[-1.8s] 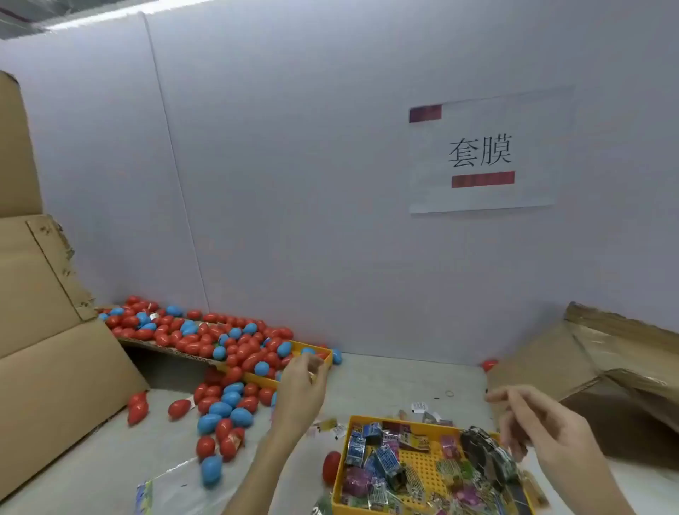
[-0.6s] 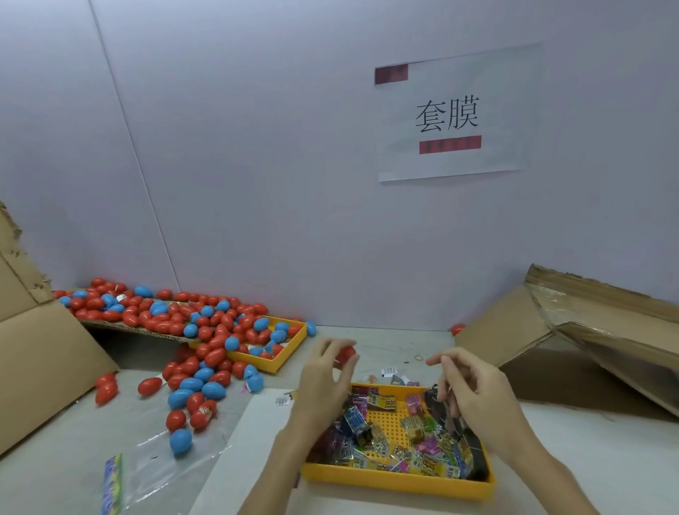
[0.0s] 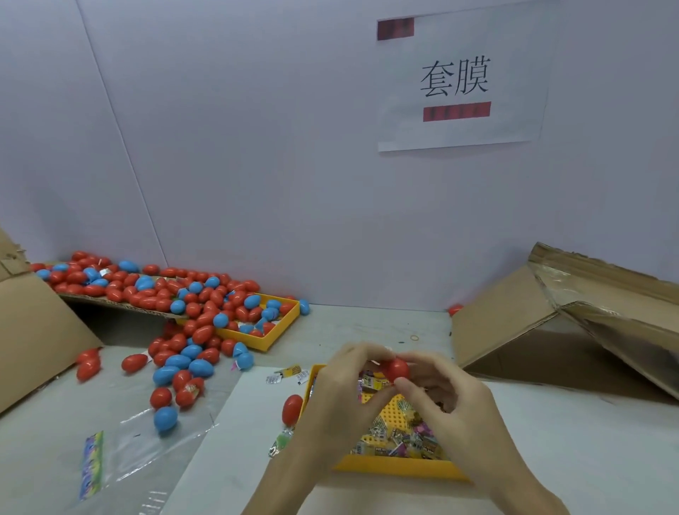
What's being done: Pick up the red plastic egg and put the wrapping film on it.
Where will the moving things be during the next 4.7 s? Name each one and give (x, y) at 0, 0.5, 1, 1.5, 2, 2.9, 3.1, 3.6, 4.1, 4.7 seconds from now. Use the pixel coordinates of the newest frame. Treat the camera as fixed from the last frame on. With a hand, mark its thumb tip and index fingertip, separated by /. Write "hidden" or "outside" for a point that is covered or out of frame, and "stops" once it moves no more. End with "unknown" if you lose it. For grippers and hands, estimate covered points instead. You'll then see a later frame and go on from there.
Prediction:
red plastic egg: (395, 368) (399, 368) (410, 360) (403, 361) (337, 358) (336, 354) (338, 356) (339, 362) (351, 384) (350, 382)
left hand: (401, 380)/(392, 349) (408, 380)/(401, 347) (408, 383)/(406, 344) (402, 370)/(406, 335) (338, 335)/(351, 339) (331, 340)/(345, 340) (333, 341)/(346, 341) (332, 346)/(347, 344) (387, 366)/(382, 375) (381, 371)/(385, 373)
right hand: (398, 384)/(395, 357) (401, 381)/(401, 359) (404, 379)/(412, 345) (413, 367)/(406, 354) (386, 399)/(368, 386) (367, 374)/(363, 373) (374, 370)/(371, 373) (372, 385)/(390, 382) (383, 384)/(403, 389) (405, 368)/(400, 344)

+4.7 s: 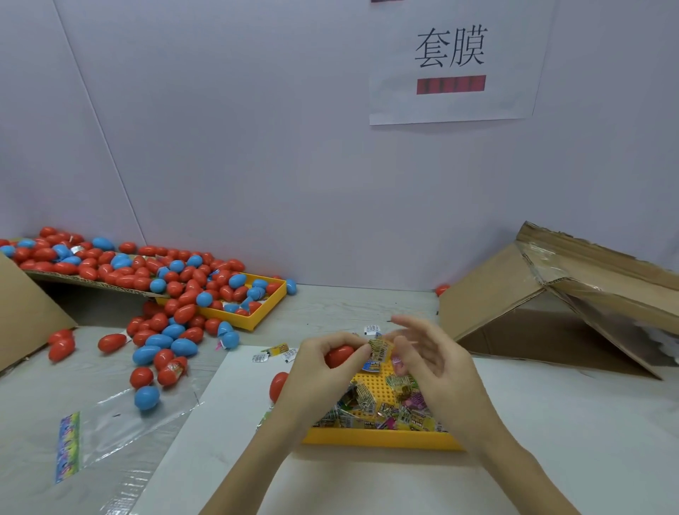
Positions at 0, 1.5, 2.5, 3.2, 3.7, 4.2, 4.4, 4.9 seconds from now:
red plastic egg: (341, 357) (371, 359) (386, 355) (380, 344) (381, 337) stops
yellow printed wrapping film: (378, 346) (404, 344) (399, 342) (400, 341) (402, 336) stops
left hand: (371, 346)/(376, 348) (383, 359)/(381, 344) (386, 351)/(393, 327) (385, 346)/(385, 325) (384, 343)/(380, 314) stops
right hand: (397, 342)/(391, 319) (407, 342)/(404, 349) (414, 337)/(400, 337) (397, 353)/(400, 339) (394, 347)/(401, 326) (396, 350)/(403, 324) (394, 346)/(404, 321) (395, 346)/(404, 318)

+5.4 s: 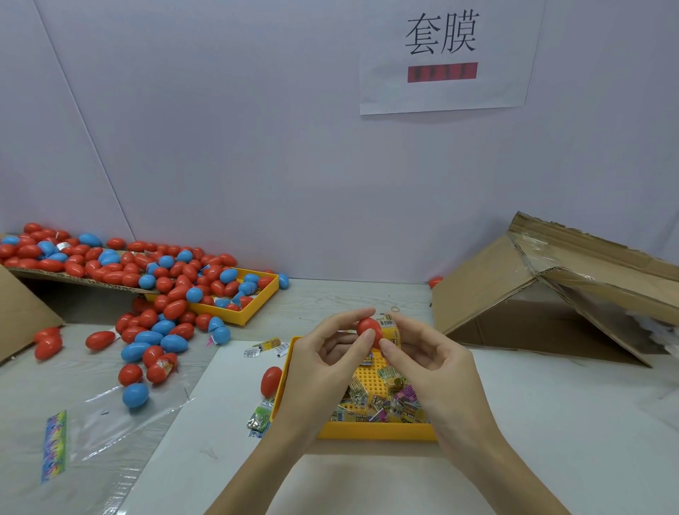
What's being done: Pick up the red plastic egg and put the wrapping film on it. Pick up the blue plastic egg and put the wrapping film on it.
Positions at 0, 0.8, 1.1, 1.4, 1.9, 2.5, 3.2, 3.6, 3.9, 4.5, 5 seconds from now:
red plastic egg: (369, 330) (372, 334) (374, 334) (376, 339) (379, 344) (640, 264) hidden hidden hidden hidden hidden
yellow printed wrapping film: (387, 327) (391, 333) (389, 334) (389, 339) (390, 343) (649, 261) hidden hidden hidden hidden hidden
left hand: (371, 330)/(370, 306) (378, 350)/(372, 307) (380, 351)/(373, 305) (374, 353)/(373, 313) (382, 355)/(384, 320) (357, 333)/(361, 325) (220, 288)/(212, 279) (203, 304)/(202, 296) (207, 303)/(214, 286) (361, 330)/(366, 317) (375, 340)/(377, 335)
right hand: (382, 344)/(391, 313) (389, 341)/(385, 324) (391, 342)/(383, 328) (390, 345)/(380, 330) (386, 343)/(380, 332) (489, 258)/(453, 257) (369, 350)/(353, 359) (369, 353)/(353, 362) (371, 352)/(355, 362) (371, 352)/(372, 310) (373, 359)/(362, 320)

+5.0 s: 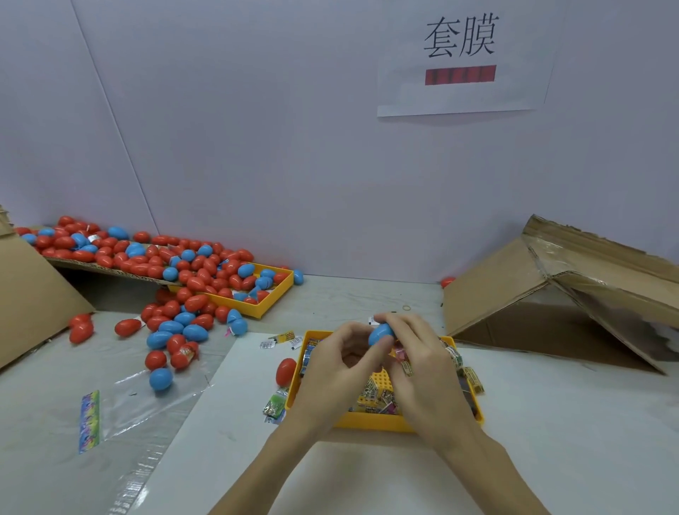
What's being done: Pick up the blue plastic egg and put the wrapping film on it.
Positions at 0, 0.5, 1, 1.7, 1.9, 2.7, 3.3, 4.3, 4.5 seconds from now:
blue plastic egg: (381, 336) (351, 330) (349, 331) (349, 348) (345, 349) (353, 343) hidden (345, 363) (346, 354)
yellow printed wrapping film: hidden hidden hidden (384, 352) (376, 350) (383, 335) (376, 355) (375, 352) (375, 340)
left hand: (387, 336)/(388, 331) (353, 332)/(356, 313) (342, 322)/(358, 310) (380, 346)/(372, 337) (371, 344)/(368, 344) (376, 337)/(374, 334) (336, 331)/(352, 330) (381, 362)/(378, 345) (394, 369)/(378, 336)
right hand: (383, 355)/(374, 317) (393, 344)/(378, 335) (357, 379)/(371, 371) (386, 346)/(377, 352) (391, 341)/(375, 346) (383, 341)/(378, 336) (405, 346)/(393, 344) (384, 348)/(378, 340) (385, 342)/(380, 335)

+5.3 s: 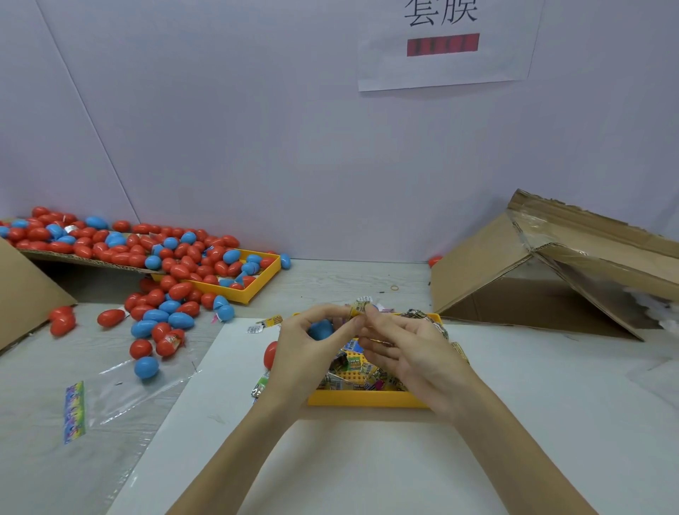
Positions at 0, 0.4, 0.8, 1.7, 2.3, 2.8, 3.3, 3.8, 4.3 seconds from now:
blue plastic egg: (320, 329) (336, 336) (338, 344) (334, 340) (339, 340) (362, 329) (358, 330) (355, 328) (355, 321)
yellow printed wrapping film: (359, 309) (372, 315) (369, 320) (355, 321) (372, 313) (377, 319) (374, 326) (372, 326) (371, 318)
left hand: (361, 316)/(359, 312) (380, 330)/(373, 309) (363, 317)/(373, 330) (354, 332)/(360, 337) (376, 332)/(374, 332) (355, 320)/(369, 307) (352, 322)/(368, 306) (351, 319)/(365, 302) (349, 317)/(363, 298)
right hand: (369, 306)/(351, 320) (381, 304)/(371, 304) (377, 309)/(370, 312) (360, 330)/(352, 320) (374, 313)/(371, 310) (379, 318)/(376, 320) (379, 317)/(369, 317) stops

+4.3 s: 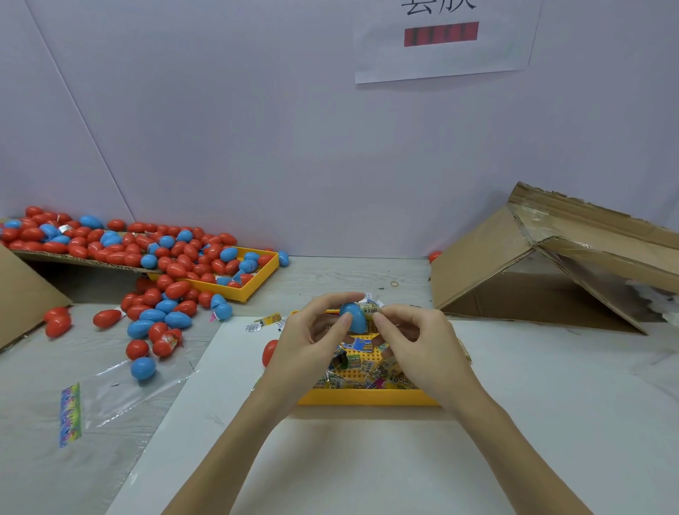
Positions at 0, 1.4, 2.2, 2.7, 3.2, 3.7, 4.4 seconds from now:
left hand: (348, 315)/(362, 295) (350, 316)/(362, 296) (351, 313)/(358, 294) (351, 310)/(356, 288) (360, 320)/(357, 281) (359, 329)/(356, 282) (358, 316)/(356, 285)
right hand: (375, 313)/(366, 315) (378, 308)/(370, 316) (369, 318)/(366, 308) (366, 320)/(364, 306) (372, 314)/(367, 306) (367, 318)/(352, 324) (367, 311)/(349, 318)

